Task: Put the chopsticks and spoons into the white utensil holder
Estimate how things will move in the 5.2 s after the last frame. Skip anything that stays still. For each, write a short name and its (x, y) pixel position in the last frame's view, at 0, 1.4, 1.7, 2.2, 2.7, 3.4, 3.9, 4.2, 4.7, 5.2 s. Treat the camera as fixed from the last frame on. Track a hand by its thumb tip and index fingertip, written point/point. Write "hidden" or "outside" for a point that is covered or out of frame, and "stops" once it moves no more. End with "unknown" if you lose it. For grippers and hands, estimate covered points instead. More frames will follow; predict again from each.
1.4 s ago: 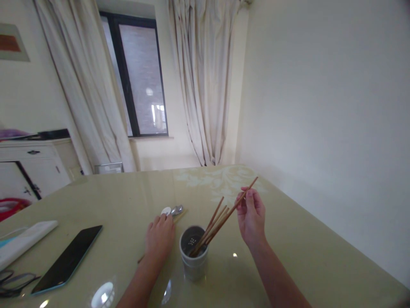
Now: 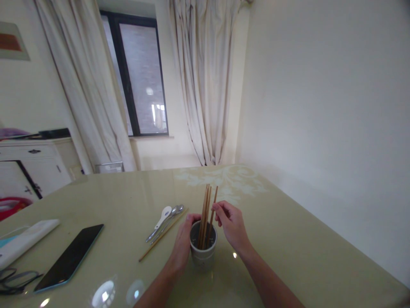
wooden chopstick: (163, 234) (230, 202) (225, 209) hidden hidden hidden hidden hidden hidden hidden
thin round-bowled metal spoon: (167, 222) (167, 222) (167, 222) (167, 222) (194, 220) (243, 194) (216, 214) (212, 210) stops
oval-bowled metal spoon: (162, 224) (162, 224) (162, 224) (162, 224) (162, 224) (173, 211) (176, 219) (184, 213) (207, 212) (226, 209)
left hand: (191, 214)/(205, 219) (190, 210)/(200, 214) (196, 214)/(207, 220) (172, 218)/(175, 219) (189, 221)/(190, 226) (169, 219)/(173, 215) (167, 222)/(169, 223) (182, 214)/(185, 216) (192, 213)/(196, 214) (165, 222)/(169, 220)
right hand: (213, 203)/(213, 213) (247, 188)/(242, 191) (233, 193)/(226, 193) (216, 201)/(211, 210) (205, 209)/(204, 222) (253, 188)/(250, 191) (216, 202)/(216, 207) (219, 199)/(214, 211) (219, 197)/(216, 204) (236, 194)/(232, 197)

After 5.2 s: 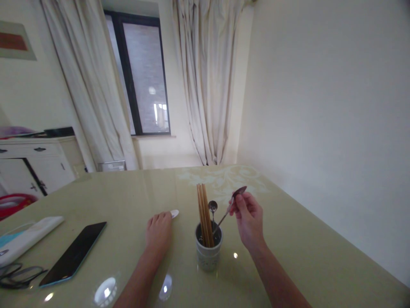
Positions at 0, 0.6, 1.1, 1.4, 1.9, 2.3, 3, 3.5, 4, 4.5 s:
white utensil holder: (208, 246) (208, 246) (208, 246) (208, 246) (208, 246) (208, 246) (208, 246) (208, 253) (208, 248) (209, 227)
oval-bowled metal spoon: (229, 210) (194, 221) (194, 221) (194, 221) (194, 221) (197, 221) (246, 184) stops
white ceramic soup spoon: (172, 214) (177, 207) (205, 235) (224, 208) (212, 222) (208, 229) (255, 194) stops
left hand: (166, 220)/(171, 219) (172, 209)/(176, 206) (189, 234)/(198, 228) (190, 225)/(194, 212) (189, 221)/(193, 210) (192, 220)/(196, 209) (187, 220)/(187, 206) (200, 245)/(202, 208) (215, 260)/(211, 219) (207, 240)/(204, 225)
right hand: (238, 195)/(235, 198) (211, 211)/(208, 211) (206, 237)/(200, 228) (235, 204)/(230, 204) (218, 210)/(213, 210) (211, 220)/(209, 219) (226, 208)/(224, 218) (232, 206)/(228, 218) (231, 205)/(226, 216) (198, 233)/(209, 204)

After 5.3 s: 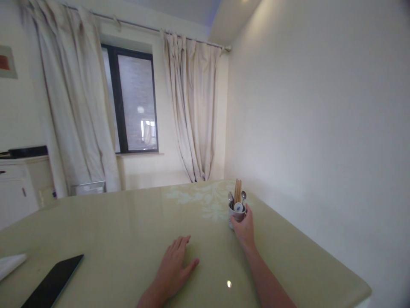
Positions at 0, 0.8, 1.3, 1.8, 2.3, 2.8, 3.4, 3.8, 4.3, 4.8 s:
white utensil holder: (237, 216) (238, 217) (238, 217) (238, 217) (238, 217) (238, 217) (223, 223) (190, 252) (187, 258) (186, 258)
oval-bowled metal spoon: (231, 199) (231, 199) (231, 199) (231, 199) (231, 199) (231, 199) (231, 199) (231, 199) (174, 233) (165, 235)
left hand: (193, 258)/(191, 238) (201, 272)/(209, 267) (204, 277)/(213, 270) (201, 271)/(207, 268) (201, 262)/(212, 249) (190, 246)/(187, 255) (188, 241)/(179, 258) (175, 231)/(179, 231) (179, 232)/(177, 233) (164, 231)/(164, 230)
right hand: (232, 214)/(243, 204) (175, 273)/(179, 261) (184, 272)/(183, 266) (184, 266)/(184, 265) (183, 266)/(180, 241) (231, 210)/(252, 205) (219, 222)/(227, 207) (186, 265)/(191, 234) (179, 277)/(187, 237) (180, 277)/(187, 234)

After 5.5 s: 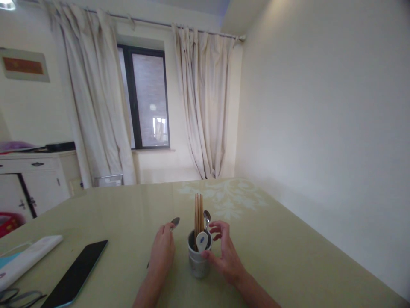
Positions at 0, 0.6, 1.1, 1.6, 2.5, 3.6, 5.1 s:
thin round-bowled metal spoon: (207, 220) (209, 222) (227, 211) (197, 226) (165, 228) (176, 231) (173, 236)
oval-bowled metal spoon: (168, 234) (175, 232) (177, 239) stops
white ceramic soup spoon: (202, 241) (202, 241) (202, 241) (202, 241) (202, 241) (207, 246) (207, 226)
left hand: (168, 235)/(175, 227) (176, 231)/(181, 228) (193, 228)/(201, 232) (192, 236)/(196, 232) (156, 238)/(159, 241) (168, 247)/(173, 245) (193, 240)/(201, 232)
right hand: (203, 251)/(211, 227) (206, 257)/(208, 221) (236, 217)/(234, 203) (217, 234)/(202, 221) (218, 252)/(208, 238) (207, 263)/(202, 245) (214, 223)/(213, 221)

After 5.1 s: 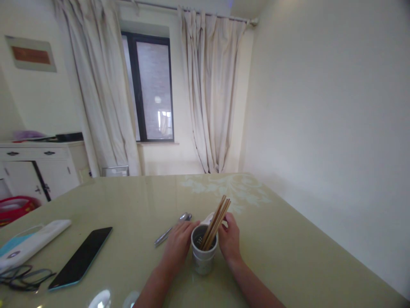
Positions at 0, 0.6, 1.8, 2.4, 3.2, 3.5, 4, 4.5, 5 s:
white utensil holder: (204, 252) (204, 252) (204, 253) (206, 257) (214, 265) stops
bunch of wooden chopsticks: (215, 223) (215, 223) (215, 226) (217, 231) (217, 240) (240, 236) (228, 222) (229, 215) (216, 222)
white ceramic soup spoon: (208, 220) (170, 218) stops
left hand: (194, 232)/(201, 225) (162, 221)/(167, 219) (190, 225)/(204, 221) (200, 234)/(209, 227) (210, 243)/(213, 233) (211, 243)/(218, 236) (178, 231)/(197, 236) (210, 226)/(206, 238) (203, 235)/(202, 238)
right hand: (215, 217)/(215, 215) (226, 213)/(219, 221) (208, 223)/(203, 226) (210, 225)/(204, 227) (202, 231)/(202, 242) (232, 201)/(226, 212) (231, 203)/(225, 206) (227, 203)/(221, 206) (230, 200)/(223, 198)

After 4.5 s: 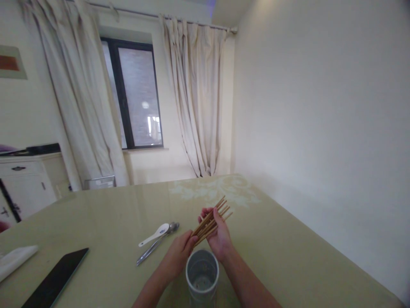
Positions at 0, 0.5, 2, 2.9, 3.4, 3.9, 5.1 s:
white utensil holder: (202, 279) (202, 279) (202, 279) (202, 279) (205, 276) (181, 244) (175, 234)
bunch of wooden chopsticks: (209, 222) (198, 232) (179, 213) (143, 232) (112, 241) stops
left hand: (197, 234)/(194, 247) (192, 245)/(192, 247) (177, 249)/(181, 250) (175, 243)/(177, 243) (178, 241)/(181, 237) (167, 244)/(175, 236) (182, 229)/(164, 218)
right hand: (214, 208)/(209, 212) (216, 205)/(211, 203) (208, 221)/(203, 231) (231, 231)/(217, 242) (202, 301)/(210, 256) (182, 264)/(185, 233) (185, 255)/(179, 228)

